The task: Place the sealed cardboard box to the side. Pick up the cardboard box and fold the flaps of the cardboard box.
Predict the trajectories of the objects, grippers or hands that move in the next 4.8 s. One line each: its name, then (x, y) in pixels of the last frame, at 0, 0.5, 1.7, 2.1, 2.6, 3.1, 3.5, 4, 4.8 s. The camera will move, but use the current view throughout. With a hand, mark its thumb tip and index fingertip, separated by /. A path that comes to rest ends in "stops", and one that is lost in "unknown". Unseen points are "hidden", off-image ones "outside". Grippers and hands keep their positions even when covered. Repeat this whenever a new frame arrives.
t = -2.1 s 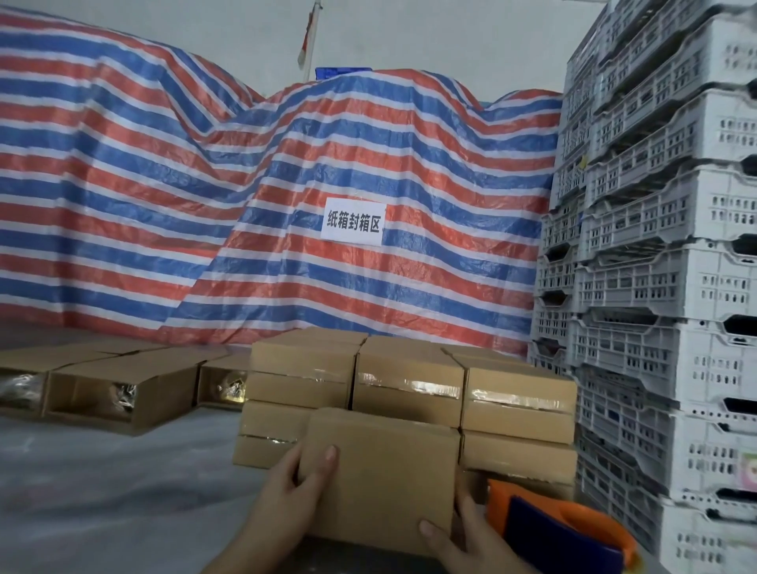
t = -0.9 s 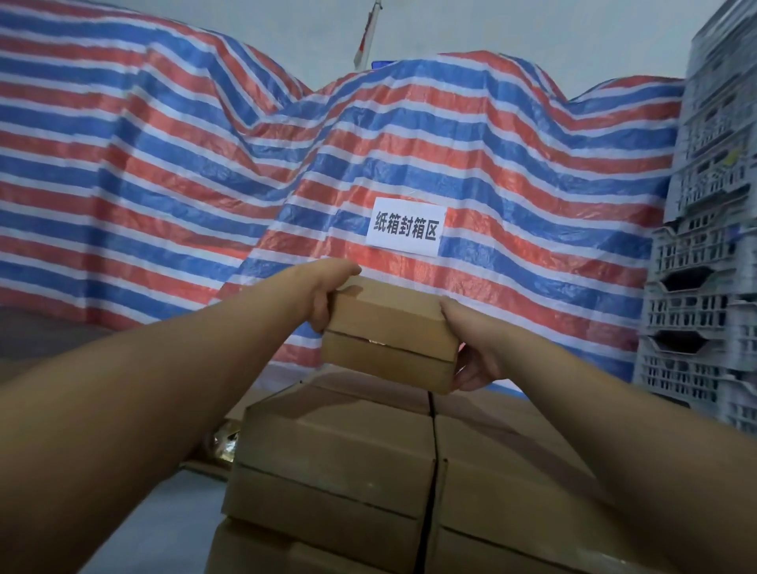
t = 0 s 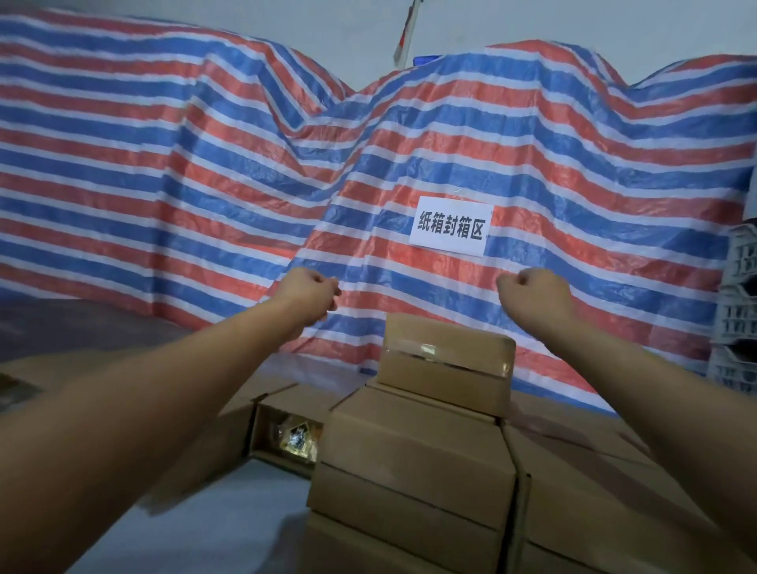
small cardboard box: (207, 450) (207, 450) (174, 425) (135, 454) (106, 550) outside outside outside outside
left hand: (331, 275)/(335, 293) (194, 289)/(185, 334) (160, 390)/(167, 395) (97, 373)/(93, 377) (2, 495)/(76, 424) outside/(244, 517) outside/(410, 524) outside/(488, 571) outside
right hand: (506, 274)/(518, 303) (341, 258)/(345, 287) (181, 408)/(183, 404) (217, 394)/(205, 414) (215, 451)/(210, 445) outside outside outside outside

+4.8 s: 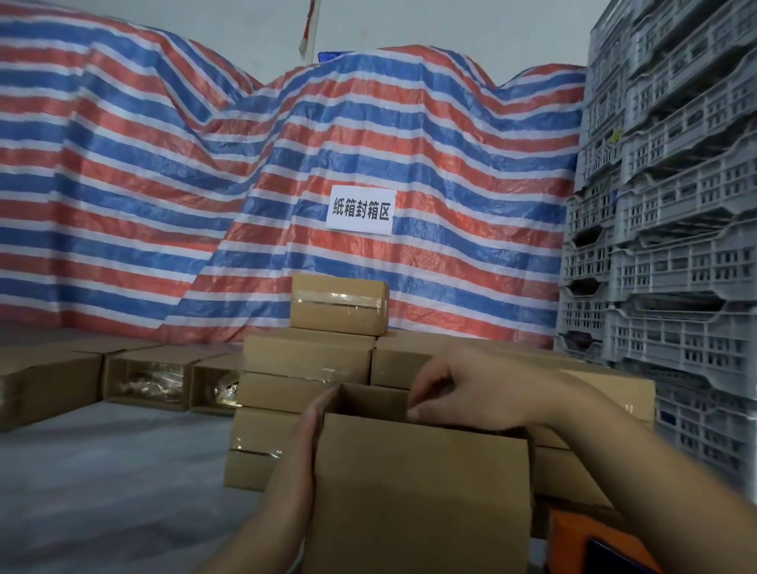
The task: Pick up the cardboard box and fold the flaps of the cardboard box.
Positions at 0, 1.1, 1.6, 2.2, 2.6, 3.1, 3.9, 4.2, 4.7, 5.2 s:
small cardboard box: (420, 488) (420, 486) (421, 497) (420, 509) (418, 512) (415, 517) (417, 527) stops
left hand: (311, 402)/(345, 405) (344, 434)/(356, 418) (349, 433)/(372, 402) (340, 397)/(364, 410) (348, 425)/(362, 413) (342, 434)/(341, 387) (334, 432)/(352, 406) (336, 432)/(363, 436) (482, 437)/(474, 424) (476, 504)/(453, 423)
right hand: (403, 405)/(401, 406) (533, 375)/(508, 393) (505, 448)/(466, 433) (516, 438)/(473, 432) (491, 431)/(464, 462) (488, 444)/(497, 392) (495, 453)/(479, 434) (494, 457)/(465, 451) (492, 455)/(467, 455) (470, 410)/(449, 412)

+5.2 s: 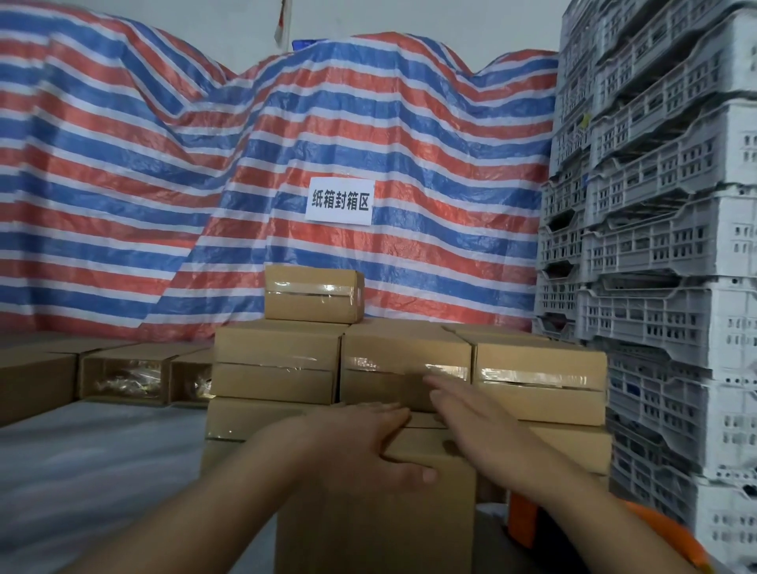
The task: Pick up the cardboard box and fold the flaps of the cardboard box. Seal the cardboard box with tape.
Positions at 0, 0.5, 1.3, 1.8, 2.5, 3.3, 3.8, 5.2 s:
small cardboard box: (378, 497) (378, 512) (378, 512) (377, 514) (381, 500) stops
orange and blue tape dispenser: (615, 535) (615, 535) (610, 563) (535, 361) (399, 370) (408, 377) (361, 394) (356, 401)
left hand: (432, 472)/(417, 400) (436, 492)/(419, 404) (388, 399)/(400, 403) (357, 351)/(378, 391) (338, 337)/(355, 354) (305, 363)/(319, 372) (270, 398)/(275, 422) (286, 396)/(290, 426)
right hand: (429, 387)/(410, 389) (411, 423)/(414, 423) (536, 515)/(596, 546) (525, 292)/(503, 346) (403, 304)/(406, 335) (405, 318)/(413, 345) (363, 328)/(387, 359) (362, 352)/(366, 356)

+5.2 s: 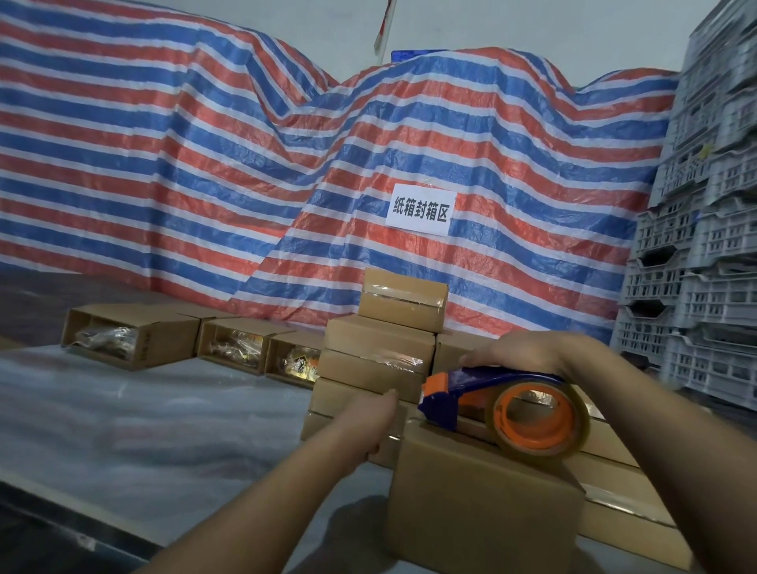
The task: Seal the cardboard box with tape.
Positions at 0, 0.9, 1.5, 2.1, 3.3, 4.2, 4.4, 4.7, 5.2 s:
small cardboard box: (485, 497) (486, 498) (489, 514) (495, 517) (487, 513) (482, 507) (481, 506) (488, 510) (488, 506)
orange and blue tape dispenser: (511, 411) (613, 436) (625, 449) (700, 490) (726, 559) outside stops
left hand: (390, 390)/(392, 417) (421, 416)/(420, 438) (511, 473)/(471, 431) (570, 494)/(515, 420) (596, 509)/(573, 453) (602, 533)/(560, 456) (594, 544)/(548, 437) (586, 483)/(568, 390) (430, 441)/(418, 416)
right hand: (464, 364)/(462, 368) (534, 379)/(562, 404) (537, 387)/(567, 416) (595, 412)/(620, 447) (634, 492)/(705, 526) (546, 383)/(524, 382) (560, 399)/(528, 397) (579, 435)/(528, 442) (546, 477)/(558, 451)

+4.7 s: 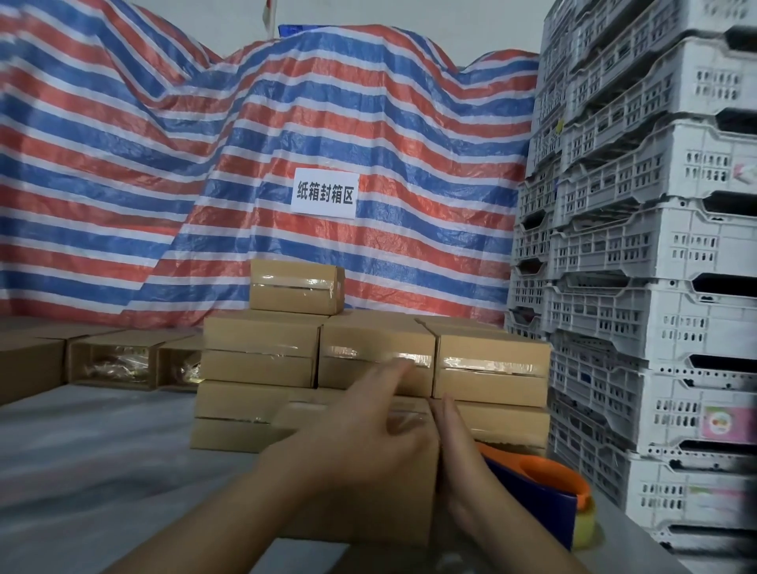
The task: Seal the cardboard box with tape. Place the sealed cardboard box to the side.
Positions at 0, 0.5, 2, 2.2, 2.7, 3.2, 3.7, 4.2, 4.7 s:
small cardboard box: (355, 473) (355, 469) (388, 271) (381, 295) stops
small cardboard box: (28, 367) (28, 367) (28, 367) (28, 367) (28, 367) (28, 367) (28, 367) outside outside
left hand: (432, 428)/(419, 350) (299, 422)/(295, 400) (374, 268)/(364, 237) (370, 282)/(358, 263) (367, 277)/(355, 273) (280, 202)/(252, 229) (148, 225)/(125, 255) outside outside
right hand: (440, 387)/(406, 403) (404, 431)/(427, 405) (411, 256)/(408, 272) (407, 278)/(408, 296) (414, 273)/(412, 299) (367, 220)/(373, 236) (226, 229)/(238, 244) (75, 311)/(94, 319) outside/(21, 350)

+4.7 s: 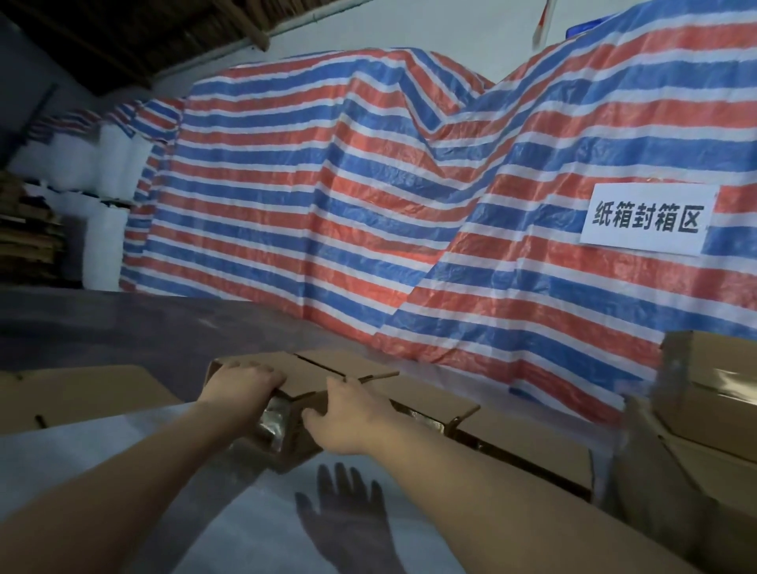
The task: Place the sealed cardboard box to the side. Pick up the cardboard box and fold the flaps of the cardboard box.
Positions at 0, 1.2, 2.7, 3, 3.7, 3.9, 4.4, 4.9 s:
left hand: (270, 397)/(283, 383) outside unknown
right hand: (302, 409)/(325, 396) outside unknown

